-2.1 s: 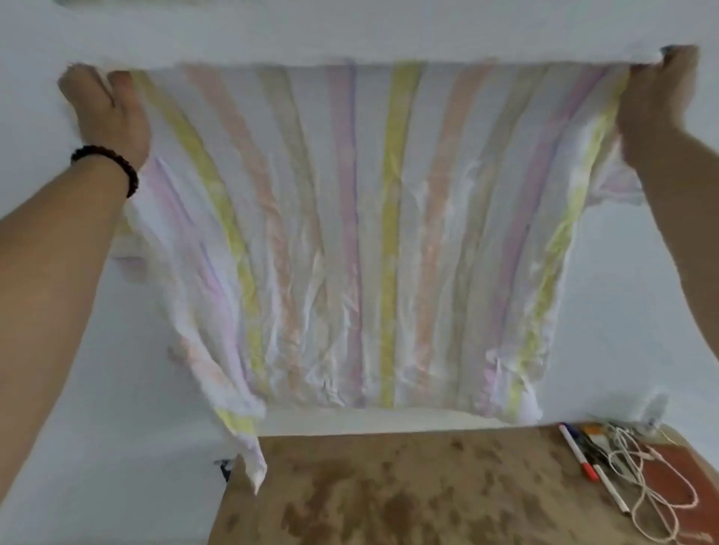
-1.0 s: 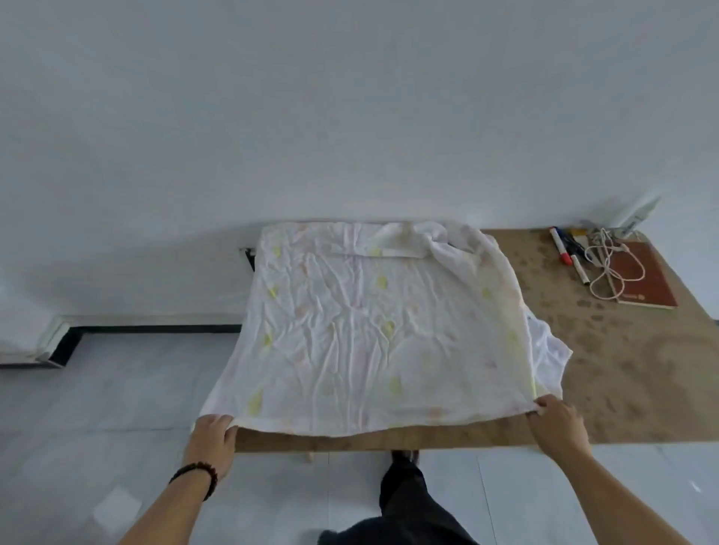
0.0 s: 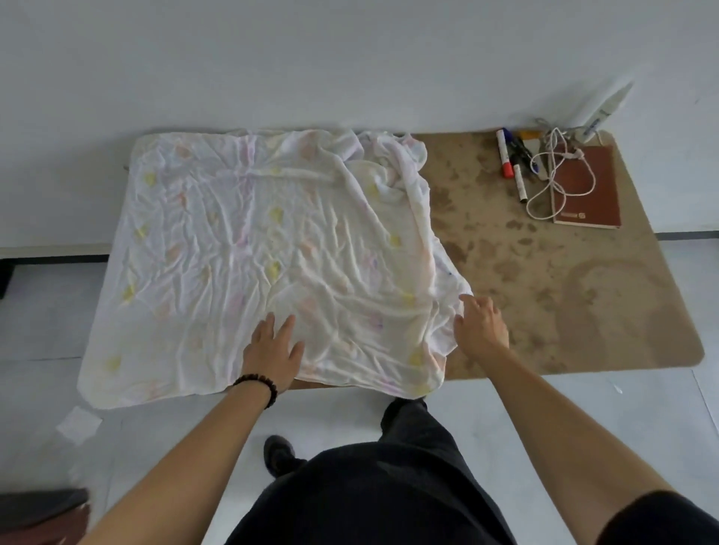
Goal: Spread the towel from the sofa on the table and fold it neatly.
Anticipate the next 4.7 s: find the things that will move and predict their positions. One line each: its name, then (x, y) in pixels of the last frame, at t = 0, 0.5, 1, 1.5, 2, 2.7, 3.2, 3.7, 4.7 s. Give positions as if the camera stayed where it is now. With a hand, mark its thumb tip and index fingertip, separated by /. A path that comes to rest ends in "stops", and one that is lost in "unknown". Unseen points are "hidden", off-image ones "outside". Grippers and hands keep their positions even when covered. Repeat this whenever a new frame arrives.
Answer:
white towel with pastel stripes and dots: (275, 267) (308, 247) (311, 256) (329, 224) (380, 175) (378, 207) (377, 206) (379, 220) (419, 273)
left hand: (299, 338)/(289, 312) (388, 336)/(381, 301) (393, 348)/(383, 314) (403, 185)/(386, 177) (506, 91)/(504, 97) (448, 185)/(427, 165) (429, 188)/(417, 185) (436, 185)/(425, 182) (538, 315)/(531, 312)
right hand: (463, 314)/(465, 294) (498, 299)/(480, 273) (535, 334)/(546, 302) (458, 199)/(475, 182) (522, 197)/(528, 194) (506, 207)/(510, 210) (479, 138)/(485, 121) (495, 130)/(504, 106) (498, 195)/(491, 187)

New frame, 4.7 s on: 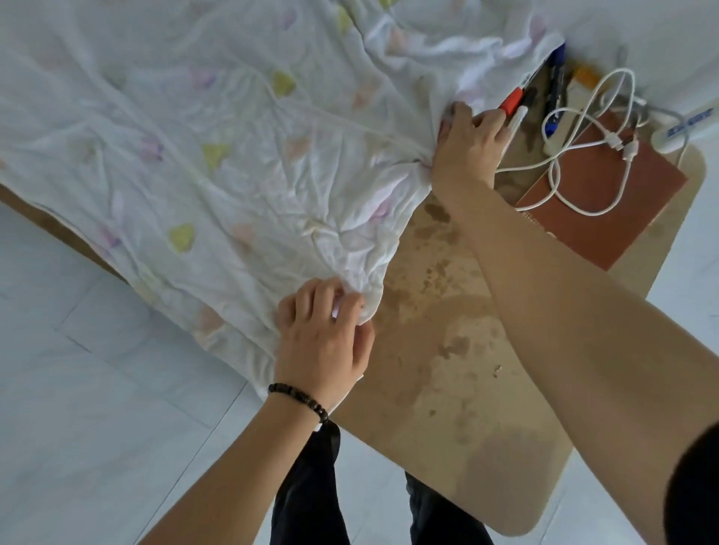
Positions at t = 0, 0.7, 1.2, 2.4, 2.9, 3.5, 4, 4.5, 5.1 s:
white towel with pastel stripes and dots: (219, 124) (305, 14) (256, 39) outside (268, 29) (327, 68) (333, 81) (293, 59) (39, 23)
left hand: (355, 319)/(351, 308) (332, 418)/(328, 388) outside (397, 406)/(381, 417) (406, 458)/(385, 458) (438, 467)/(415, 450) (435, 488)/(423, 453) (347, 533)/(345, 510) outside
right hand: (459, 126)/(464, 113) (595, 68)/(582, 46) (608, 58)/(580, 96) outside (652, 49)/(605, 54) (709, 125)/(684, 122) (674, 140)/(647, 141) (657, 86)/(666, 86) outside

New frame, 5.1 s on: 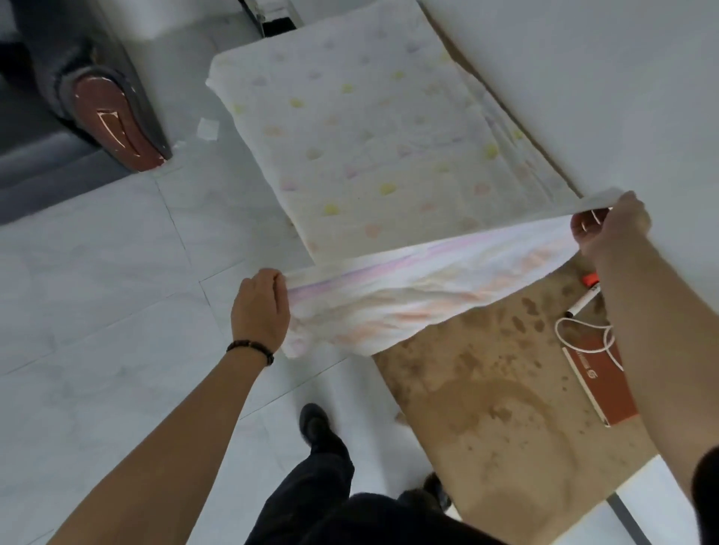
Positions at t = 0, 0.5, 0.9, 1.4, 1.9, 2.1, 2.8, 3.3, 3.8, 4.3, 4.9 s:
white towel with pastel stripes and dots: (393, 180) (370, 138) (361, 141) (383, 129) (373, 135) (376, 126) (389, 116) (379, 146) (383, 139) (390, 126) (393, 136)
left hand: (275, 277)/(279, 284) (227, 178)/(229, 185) (238, 144)/(235, 152) (282, 88)/(281, 71) (411, 58)/(419, 59) (405, 46)/(398, 54) (452, 6)/(457, 6) (466, 88)/(464, 90) (487, 57)/(482, 66) (452, 92)/(464, 71) (407, 133)/(423, 113)
right hand: (622, 195)/(602, 193) (534, 77)/(516, 79) (458, 67)/(446, 72) (441, 73)/(455, 77) (470, 93)/(473, 94) (473, 71)/(476, 71) (500, 64)/(503, 63) (539, 153)/(554, 157) (583, 152)/(584, 164) (503, 139)/(524, 140) (434, 158)/(465, 163)

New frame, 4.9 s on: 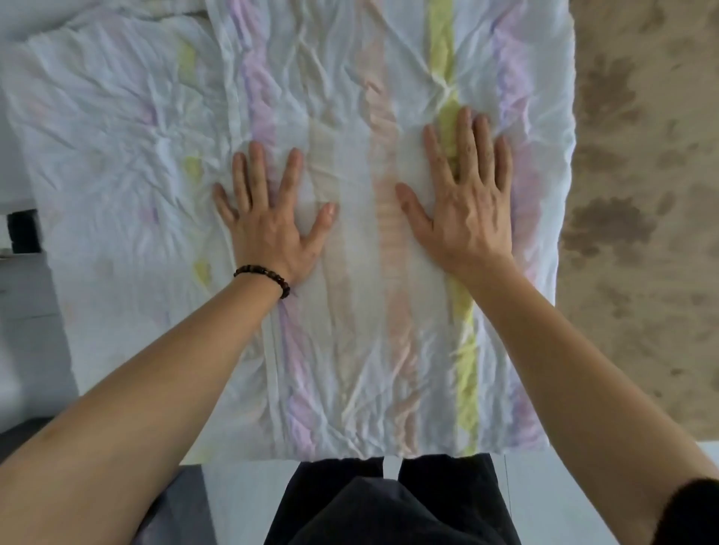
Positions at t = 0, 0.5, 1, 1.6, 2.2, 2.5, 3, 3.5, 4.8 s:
white towel with pastel stripes and dots: (315, 225) (328, 282) (332, 326) (335, 347) (279, 348) (252, 344) (163, 285) (175, 249) (158, 348)
left hand: (328, 205)/(295, 156) (277, 269)/(265, 226) (366, 429)/(335, 377) (313, 439)/(315, 445) (265, 487)/(263, 460) (170, 481)/(146, 454) (66, 317)/(92, 309) (124, 280)/(160, 286) (82, 403)/(93, 401)
right hand: (406, 184)/(436, 126) (413, 352)/(442, 308) (433, 403)/(464, 359) (535, 440)/(528, 441) (496, 493)/(539, 462) (316, 432)/(321, 391) (79, 280)/(67, 233) (83, 274)/(64, 228) (95, 242)/(138, 236)

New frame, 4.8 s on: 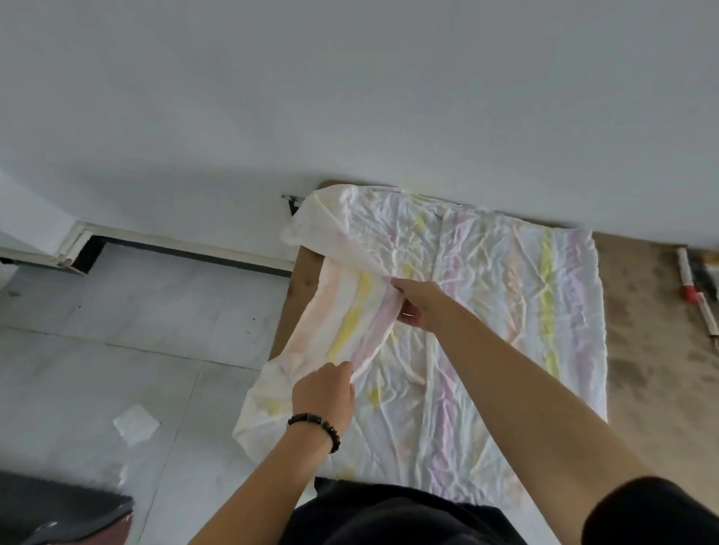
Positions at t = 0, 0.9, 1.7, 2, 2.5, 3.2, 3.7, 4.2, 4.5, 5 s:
white towel with pastel stripes and dots: (433, 348) (567, 366) (543, 363) (549, 347) (546, 344) (539, 330) (521, 328) (522, 320) (528, 307) (518, 315)
left hand: (349, 373)/(345, 376) (572, 482)/(555, 473) (635, 493)/(625, 492) (620, 499)/(610, 486) (542, 393)/(522, 382) (483, 254)/(475, 274) (466, 239)/(461, 223) (457, 228)/(452, 229) (455, 178)/(449, 173) (503, 261)/(471, 226)
right hand: (387, 285)/(391, 291) (573, 317)/(561, 320) (603, 325)/(598, 332) (594, 330)/(594, 332) (578, 328)/(565, 311) (472, 311)/(487, 268) (600, 242)/(595, 254) (585, 254)/(592, 246) (630, 222)/(614, 227) (567, 286)/(583, 274)

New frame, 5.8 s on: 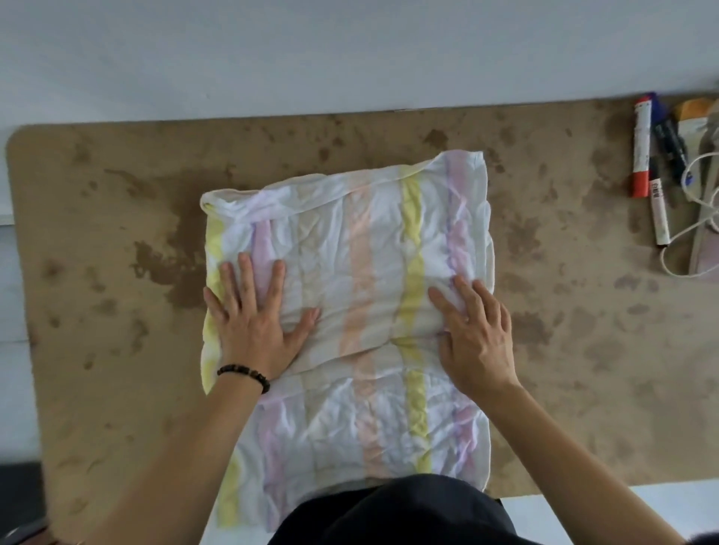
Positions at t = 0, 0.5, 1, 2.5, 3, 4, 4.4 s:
white towel with pastel stripes and dots: (351, 337) (351, 321) (354, 314) (349, 310) (348, 316) (354, 410) (357, 414)
left hand: (311, 312)/(277, 265) (209, 138)/(201, 141) (218, 134)/(223, 138) (298, 184)/(271, 141) (320, 410)/(302, 365) (303, 481)/(276, 440) (303, 482)/(276, 441)
right hand: (447, 330)/(438, 292) (469, 139)/(482, 149) (474, 136)/(470, 150) (394, 180)/(423, 129) (380, 408)/(403, 359) (474, 461)/(477, 444) (471, 464)/(469, 454)

